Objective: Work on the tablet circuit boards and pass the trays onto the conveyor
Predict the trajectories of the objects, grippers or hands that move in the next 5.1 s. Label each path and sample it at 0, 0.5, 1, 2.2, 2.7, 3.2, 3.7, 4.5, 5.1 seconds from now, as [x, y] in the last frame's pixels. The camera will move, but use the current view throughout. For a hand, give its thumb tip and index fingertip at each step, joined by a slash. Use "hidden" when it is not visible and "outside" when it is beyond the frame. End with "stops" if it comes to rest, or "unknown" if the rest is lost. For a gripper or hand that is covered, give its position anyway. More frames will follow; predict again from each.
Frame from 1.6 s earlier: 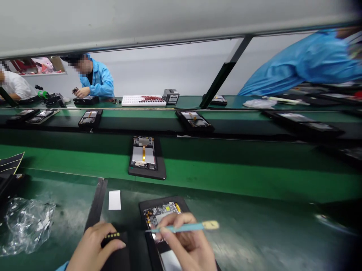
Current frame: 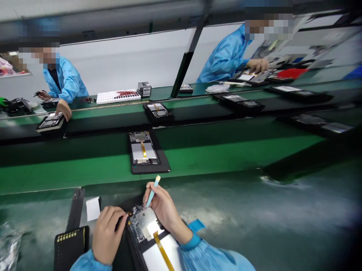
light blue tweezers: [152, 193] [190, 169] [188, 165] hidden hidden [210, 216] [157, 202] [154, 205] [154, 205]
open tablet on black tray: [147, 152] [147, 152] [154, 152] hidden hidden [216, 190] stops
left hand: [125, 214]/[127, 217] [123, 218]/[128, 216] [125, 214]/[126, 218] [37, 225]/[42, 224] outside [112, 225]/[116, 227] [129, 215]/[130, 216] [130, 215]/[132, 219] [130, 214]/[131, 216]
right hand: [150, 183]/[147, 187] [178, 157]/[177, 158] [173, 155]/[173, 155] unknown

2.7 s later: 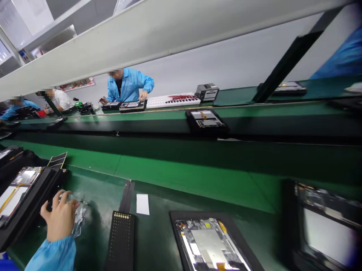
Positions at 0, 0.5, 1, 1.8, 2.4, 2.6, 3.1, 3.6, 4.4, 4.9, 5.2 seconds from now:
light blue tweezers: hidden outside [234, 229] [228, 230] stops
left hand: [73, 199]/[76, 204] [168, 226]/[171, 229] [183, 226]/[184, 227] [185, 227]/[188, 232] [185, 226]/[186, 228] [185, 225]/[186, 229] [186, 225]/[186, 228] [188, 227]/[186, 229] stops

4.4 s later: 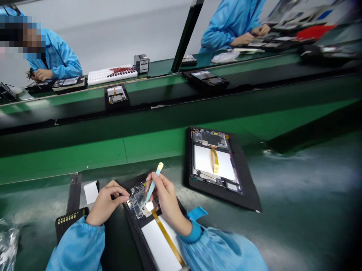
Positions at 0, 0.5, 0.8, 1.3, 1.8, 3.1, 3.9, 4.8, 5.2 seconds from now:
left hand: [130, 195]/[130, 197] [129, 196]/[130, 196] [130, 196]/[129, 196] [129, 195]/[129, 197] [128, 195]/[130, 197] [125, 194]/[127, 189] [124, 195]/[125, 194] stops

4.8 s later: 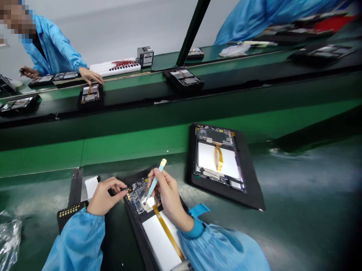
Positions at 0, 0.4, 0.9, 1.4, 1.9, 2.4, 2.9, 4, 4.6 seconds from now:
light blue tweezers: [156, 181] [155, 181] [136, 174] stops
left hand: [126, 189]/[126, 188] [126, 190]/[129, 189] [118, 204]/[124, 199] [123, 209]/[128, 197] [123, 210]/[129, 197] [121, 209]/[128, 197] stops
right hand: [154, 168]/[150, 177] [154, 168]/[150, 178] [130, 171]/[133, 173] stops

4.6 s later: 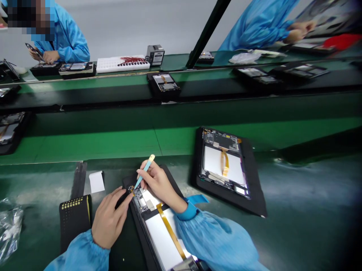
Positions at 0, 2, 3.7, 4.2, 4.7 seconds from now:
light blue tweezers: [144, 172] [250, 158] hidden hidden [214, 196]
small white backing sheet: [97, 182] [97, 182] hidden hidden [131, 222]
open tablet on black tray: [162, 214] [140, 133] [173, 117] stops
open tablet on black tray: [227, 169] [228, 167] [154, 204] stops
left hand: [124, 205]/[133, 194] [132, 155]/[137, 144] unknown
right hand: [137, 169]/[141, 171] [241, 153]/[247, 158] unknown

